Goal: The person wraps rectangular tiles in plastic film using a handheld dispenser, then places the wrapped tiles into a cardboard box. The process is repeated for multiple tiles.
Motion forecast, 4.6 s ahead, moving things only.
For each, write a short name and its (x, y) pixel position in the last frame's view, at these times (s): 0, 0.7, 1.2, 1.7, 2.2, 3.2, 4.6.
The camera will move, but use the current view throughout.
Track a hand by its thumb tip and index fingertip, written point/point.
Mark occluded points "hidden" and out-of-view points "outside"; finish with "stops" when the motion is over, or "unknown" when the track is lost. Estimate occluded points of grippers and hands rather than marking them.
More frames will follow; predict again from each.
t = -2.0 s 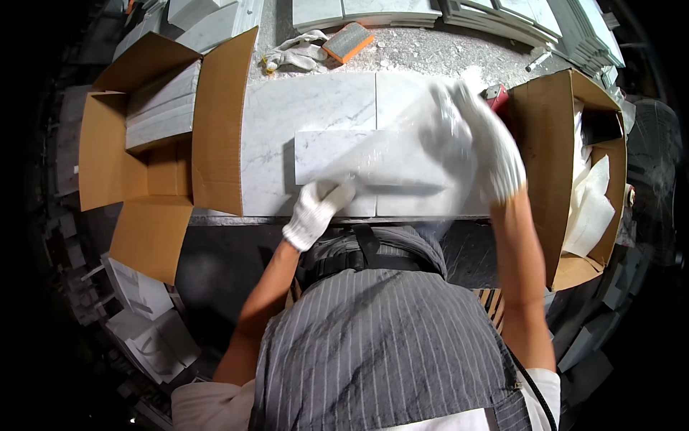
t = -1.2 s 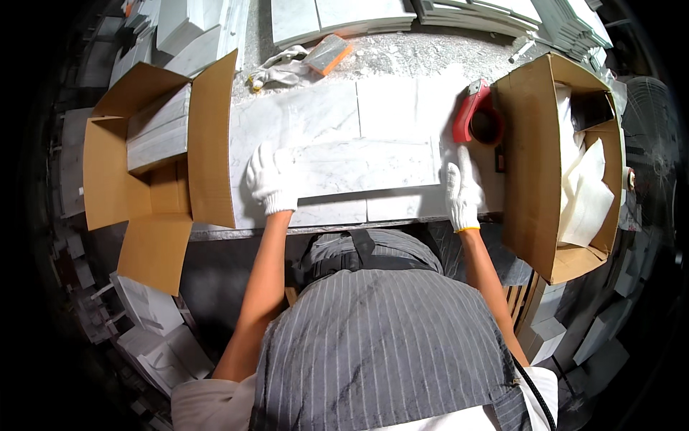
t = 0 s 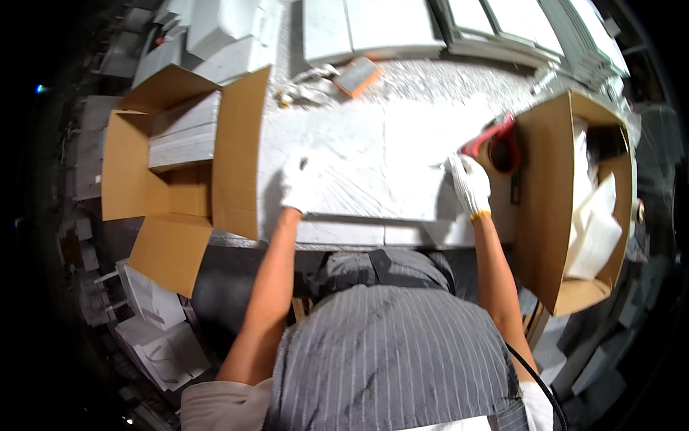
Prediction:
clear plastic film sheet: (377, 167) (409, 153) (408, 156) (414, 153) (413, 148) (426, 145) (425, 165)
rectangular marble tile: (469, 15) (469, 15) (469, 15) (469, 15) outside outside (420, 132)
left hand: (315, 157)/(314, 158) (362, 166)/(357, 152) (481, 84)/(473, 60) (522, 46)/(525, 39) (530, 53)/(529, 52) (499, 6)/outside (390, 174)/(406, 101)
right hand: (453, 158)/(451, 166) (449, 159)/(451, 168) (449, 160)/(448, 169) (441, 165)/(441, 184) (443, 163)/(443, 180) (442, 166)/(442, 184) (448, 158)/(445, 171)

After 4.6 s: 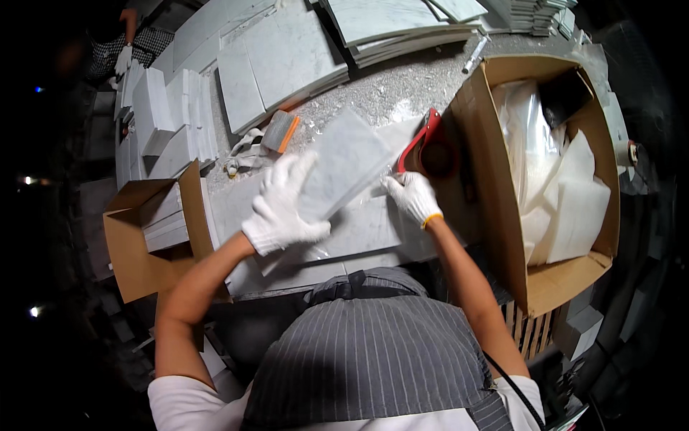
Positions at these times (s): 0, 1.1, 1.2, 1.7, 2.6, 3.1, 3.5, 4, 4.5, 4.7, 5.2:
clear plastic film sheet: (366, 194) (343, 169) (342, 171) (343, 173) (316, 188) (317, 211) (326, 246) (333, 249) (340, 236) stops
rectangular marble tile: (334, 176) (335, 227) (334, 229) stops
left hand: (318, 224)/(309, 153) (336, 251)/(352, 207) (336, 252)/(356, 210) (349, 253)/(355, 207) (288, 203)/(269, 195) (268, 199)/(268, 197) (268, 228)/(269, 221) (278, 279)/(284, 276) (275, 241)/(257, 231) (312, 255)/(297, 234) (335, 194)/(315, 167)
right hand: (386, 180)/(390, 191) (386, 169)/(399, 182) (388, 167)/(392, 183) (395, 171)/(394, 182) (361, 174)/(354, 171) (366, 233)/(361, 225) (386, 281)/(378, 270) (392, 268)/(389, 260) (391, 262)/(389, 256) stops

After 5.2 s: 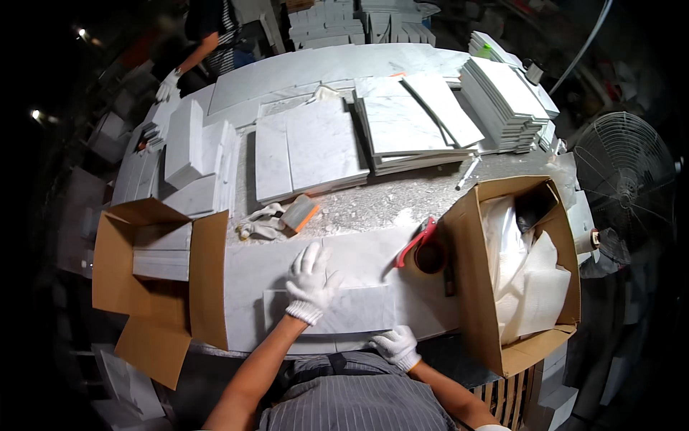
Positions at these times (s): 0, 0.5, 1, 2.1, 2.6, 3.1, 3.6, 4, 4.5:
clear plastic film sheet: (332, 317) (329, 320) (332, 327) (331, 322) (338, 317) (344, 337) (349, 336) (350, 338) (333, 333)
rectangular marble tile: (272, 156) (272, 156) (275, 161) (270, 159) (322, 271) (335, 308) (333, 307) (330, 308) (327, 307)
left hand: (340, 277)/(327, 251) (319, 179)/(296, 165) (285, 169)/(254, 167) (267, 155)/(262, 162) (291, 269)/(284, 273) (316, 306)/(315, 272) (337, 328)/(357, 289) (341, 330)/(359, 291) (264, 321)/(254, 319)
right hand: (373, 343)/(375, 339) (370, 346)/(378, 343) (374, 349)/(379, 348) (379, 344)/(379, 337) (372, 342)/(376, 338) (374, 338)/(371, 334) (376, 338)/(373, 332) (376, 338)/(376, 336) (388, 312)/(390, 306)

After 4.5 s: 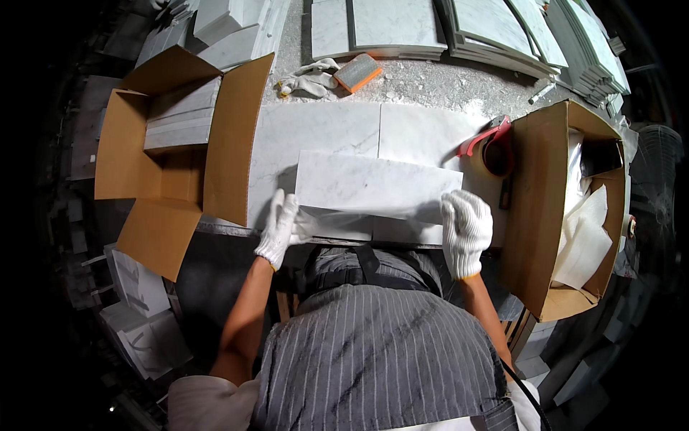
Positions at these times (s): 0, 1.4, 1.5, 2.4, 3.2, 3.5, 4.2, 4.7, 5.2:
stack of marble tiles: (377, 192) (376, 193) (373, 195) (376, 241) (372, 221) (374, 214) (373, 202) (367, 201) (375, 198)
clear plastic film sheet: (375, 219) (374, 191) (370, 193) (374, 239) (367, 211) (369, 203) (370, 199) (365, 200) (372, 197)
rectangular marble tile: (377, 184) (372, 187) (369, 189) (374, 246) hidden hidden hidden hidden hidden
left hand: (293, 196)/(279, 195) (324, 157)/(317, 138) (327, 157)/(321, 141) (307, 242)/(299, 233) (294, 197)/(316, 212) (297, 205)/(287, 198) (291, 190)/(286, 172) (283, 187)/(282, 169) (334, 233)/(318, 173)
right hand: (447, 205)/(452, 199) (445, 182)/(456, 167) (447, 179)/(453, 166) (431, 218)/(447, 192) (430, 173)/(417, 185) (435, 170)/(423, 191) (467, 165)/(463, 153) (442, 175)/(452, 150) (434, 215)/(420, 157)

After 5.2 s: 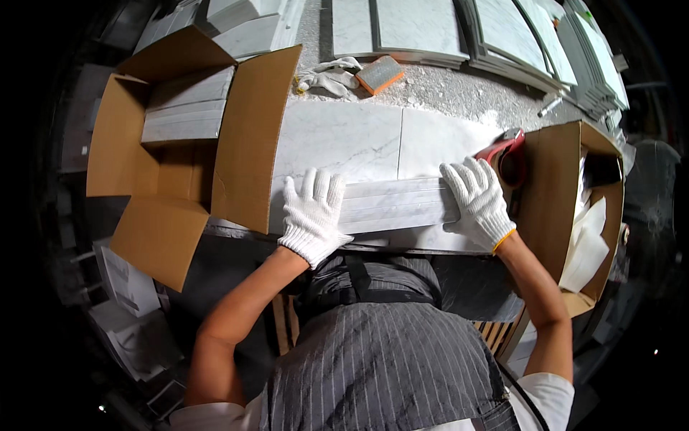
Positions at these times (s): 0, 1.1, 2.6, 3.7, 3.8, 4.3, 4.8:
stack of marble tiles: (393, 204) (393, 234) (163, 173) (185, 154) (173, 154) (179, 151) (179, 151)
clear plastic film sheet: (393, 204) (393, 234) (163, 173) (185, 154) (173, 154) (179, 151) (179, 151)
left hand: (350, 239)/(337, 176) (339, 254)/(341, 210) (131, 199)/(136, 159) (165, 179)/(162, 138) (162, 169)/(157, 134) (332, 238)/(314, 228) (445, 270)/(436, 259)
right hand: (450, 222)/(445, 167) (450, 240)/(448, 204) (202, 193)/(194, 138) (202, 189)/(200, 159) (198, 196)/(198, 161) (392, 223)/(415, 189) (543, 220)/(568, 214)

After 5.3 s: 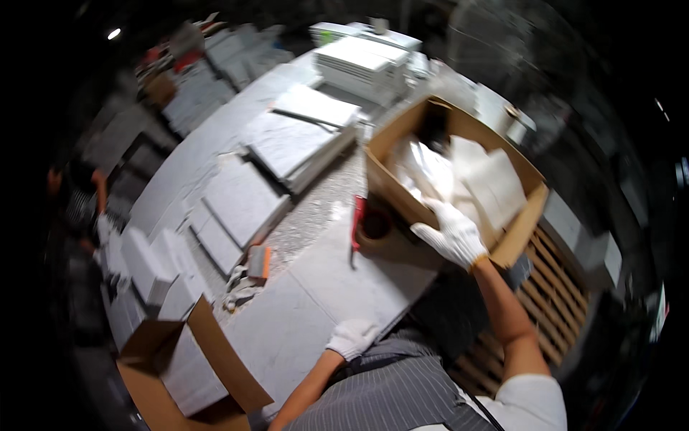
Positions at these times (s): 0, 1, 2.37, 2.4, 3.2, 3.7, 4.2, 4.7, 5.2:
clear plastic film sheet: (424, 170) (412, 168) (414, 177) (416, 176) (424, 172) (423, 173) (432, 172) (433, 172) (447, 167)
left hand: (378, 331)/(373, 333) (367, 328)/(362, 331) (367, 324)/(363, 327) (368, 323)/(363, 326) (368, 322)/(365, 325) (369, 321)/(364, 324) (372, 317)/(367, 319) (373, 315)/(369, 317) (373, 312)/(370, 311)
right hand: (419, 227)/(430, 202) (428, 165)/(431, 162) (424, 170)/(428, 171) (425, 169)/(430, 171) (415, 198)/(415, 199) (416, 196)/(413, 193) (419, 196)/(420, 198) (435, 158)/(437, 159) (461, 121)/(459, 121)

